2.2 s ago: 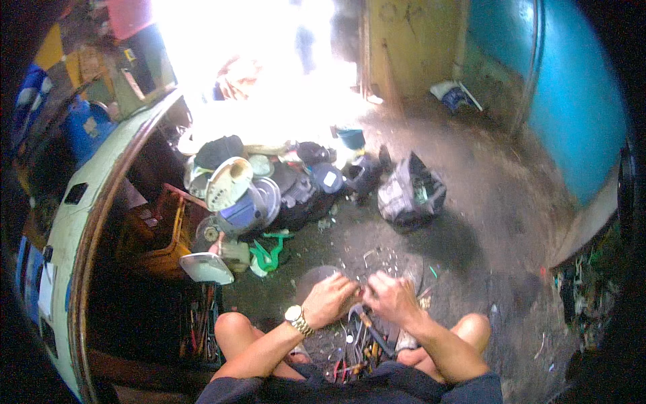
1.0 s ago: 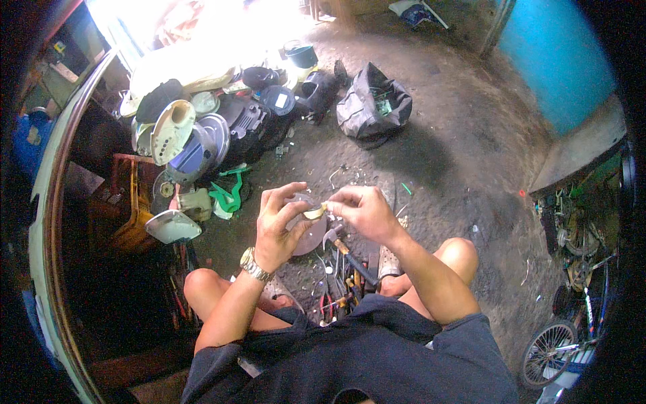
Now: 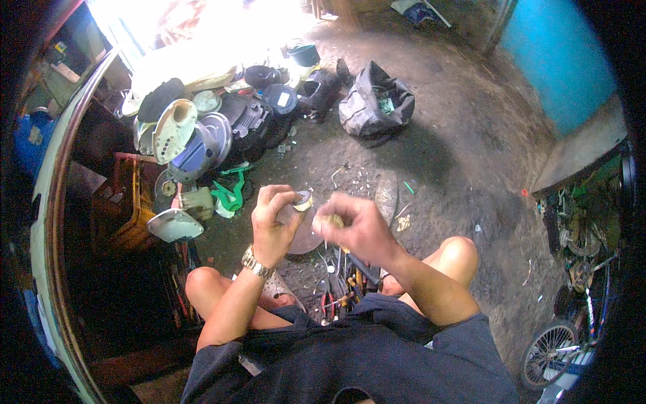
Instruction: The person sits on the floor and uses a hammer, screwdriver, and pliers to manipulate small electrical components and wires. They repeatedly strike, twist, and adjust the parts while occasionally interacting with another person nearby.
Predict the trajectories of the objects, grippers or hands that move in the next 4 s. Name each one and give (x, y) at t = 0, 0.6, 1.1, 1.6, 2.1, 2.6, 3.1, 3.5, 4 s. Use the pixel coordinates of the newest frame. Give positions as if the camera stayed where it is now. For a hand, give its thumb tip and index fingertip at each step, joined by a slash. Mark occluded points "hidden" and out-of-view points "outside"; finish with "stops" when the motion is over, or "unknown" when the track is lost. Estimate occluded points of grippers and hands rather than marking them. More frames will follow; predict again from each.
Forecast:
small round wire coil spool: (302, 201) (308, 200) (297, 198) (304, 202) (311, 199) (286, 198) (276, 183) (270, 182) (271, 175)
strip of pale yellow tape: (304, 206) (309, 208) (298, 203) (309, 203) (320, 202) (345, 173) (363, 184) hidden hidden
left hand: (300, 210)/(295, 197) (305, 213)/(304, 200) (298, 207)/(294, 194) (301, 213)/(303, 198) (301, 210)/(304, 195) (294, 205)/(284, 184) (266, 185)/(276, 180) (259, 183)/(272, 177) (262, 176)/(270, 171)
right hand: (314, 236)/(318, 231) (318, 210)/(318, 202) (316, 218)/(316, 210) (321, 205)/(322, 200) (325, 204)/(326, 197) (350, 180)/(353, 177) (361, 184)/(358, 181) (356, 235)/(360, 235) (414, 73)/(412, 65)

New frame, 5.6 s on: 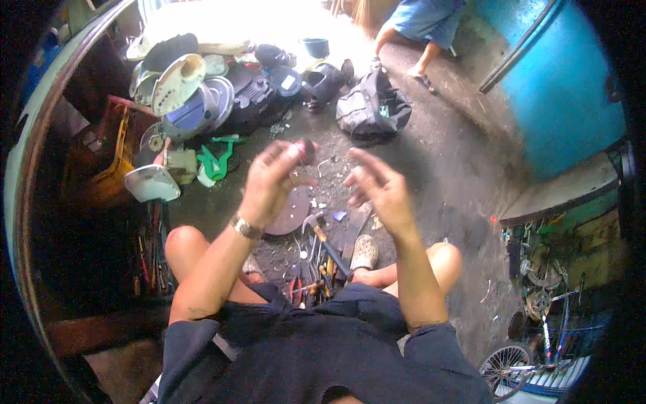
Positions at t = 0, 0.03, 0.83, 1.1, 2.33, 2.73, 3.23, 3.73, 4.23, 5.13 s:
small round wire coil spool: (305, 151) (296, 149) (247, 118) hidden hidden hidden (273, 195) stops
claw hammer with yellow and black handle: (327, 242) (327, 242) (327, 242) (327, 242) (335, 222) (332, 230) (335, 243) (296, 204) (294, 202) (339, 214)
left hand: (307, 162)/(311, 158) (293, 153)/(299, 149) (240, 115)/(240, 110) (243, 182)/(241, 179) (279, 198)/(275, 199) (278, 197)/(274, 198) (269, 200)/(270, 205) (248, 206)/(249, 209) (248, 205)/(249, 207) (261, 215)/(258, 208)
right hand: (354, 176)/(346, 162) (363, 173)/(356, 158) (386, 189)/(379, 184) (343, 230)/(344, 227) (332, 236)/(335, 238) (327, 241)/(333, 243) (330, 253)/(333, 257) (297, 219)/(300, 214) (295, 210)/(303, 209) (342, 230)/(348, 221)

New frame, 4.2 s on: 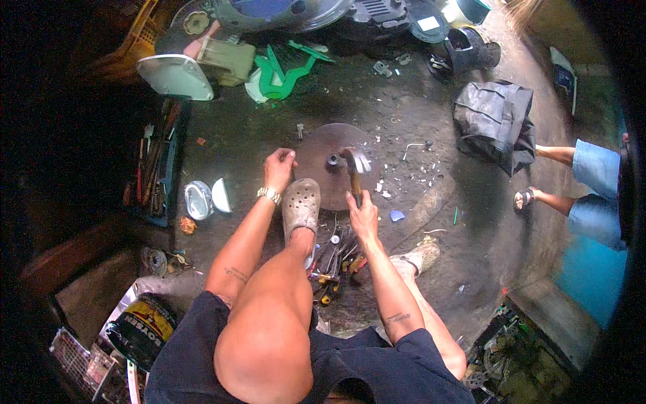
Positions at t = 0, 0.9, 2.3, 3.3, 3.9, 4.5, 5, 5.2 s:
small round wire coil spool: (333, 162) (333, 162) (333, 162) (333, 162) (348, 153) stops
claw hammer with yellow and black handle: (355, 184) (393, 208) hidden (399, 206) stops
broad steel knife blade: hidden hidden (117, 124) (307, 187) (302, 166) (313, 155) (311, 168) (314, 168)
left hand: (294, 153)/(294, 155) (305, 177)/(305, 166) (87, 123)/(87, 120) (296, 201)/(296, 201) (293, 177)/(283, 174) (308, 164)/(304, 168) (304, 178)/(307, 184) (308, 175)/(311, 180)
right hand: (350, 194)/(359, 194) (383, 227)/(393, 219) (372, 211)/(375, 201) (354, 187)/(362, 173) (343, 160)/(357, 147) (363, 192)/(363, 176) (345, 158)/(359, 146) (357, 176)/(369, 164)

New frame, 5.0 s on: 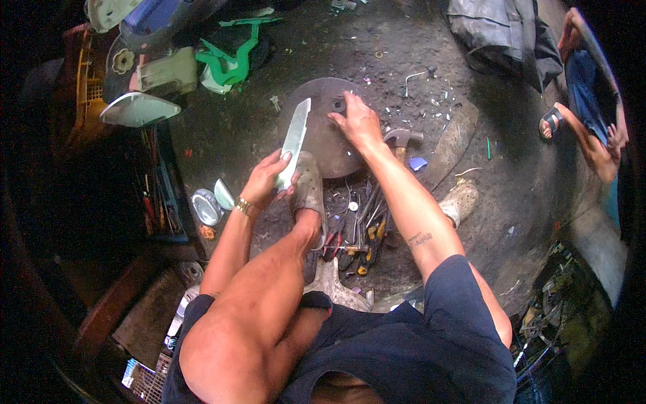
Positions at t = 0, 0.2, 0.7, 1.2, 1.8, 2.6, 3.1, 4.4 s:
claw hammer with yellow and black handle: (400, 151) (400, 151) (400, 151) (400, 151) (400, 151) (400, 151) (400, 151) (397, 169)
broad steel knife blade: (294, 139) (298, 138) (314, 134) (324, 112) (327, 106) (361, 151) (371, 162) (311, 118)
left hand: (288, 153)/(296, 157) (292, 149)/(300, 152) (307, 145)/(311, 150) (322, 121)/(321, 129) (319, 121)/(311, 123) (344, 179)/(355, 172) (351, 177)/(354, 189) (288, 137)/(288, 131)
right hand: (335, 113)/(347, 95) (354, 130)/(365, 111) (371, 170)/(372, 162) (377, 177)/(377, 169) (381, 176)/(381, 168) (379, 164)/(374, 146) (373, 168)/(369, 144) (390, 181)/(406, 168)

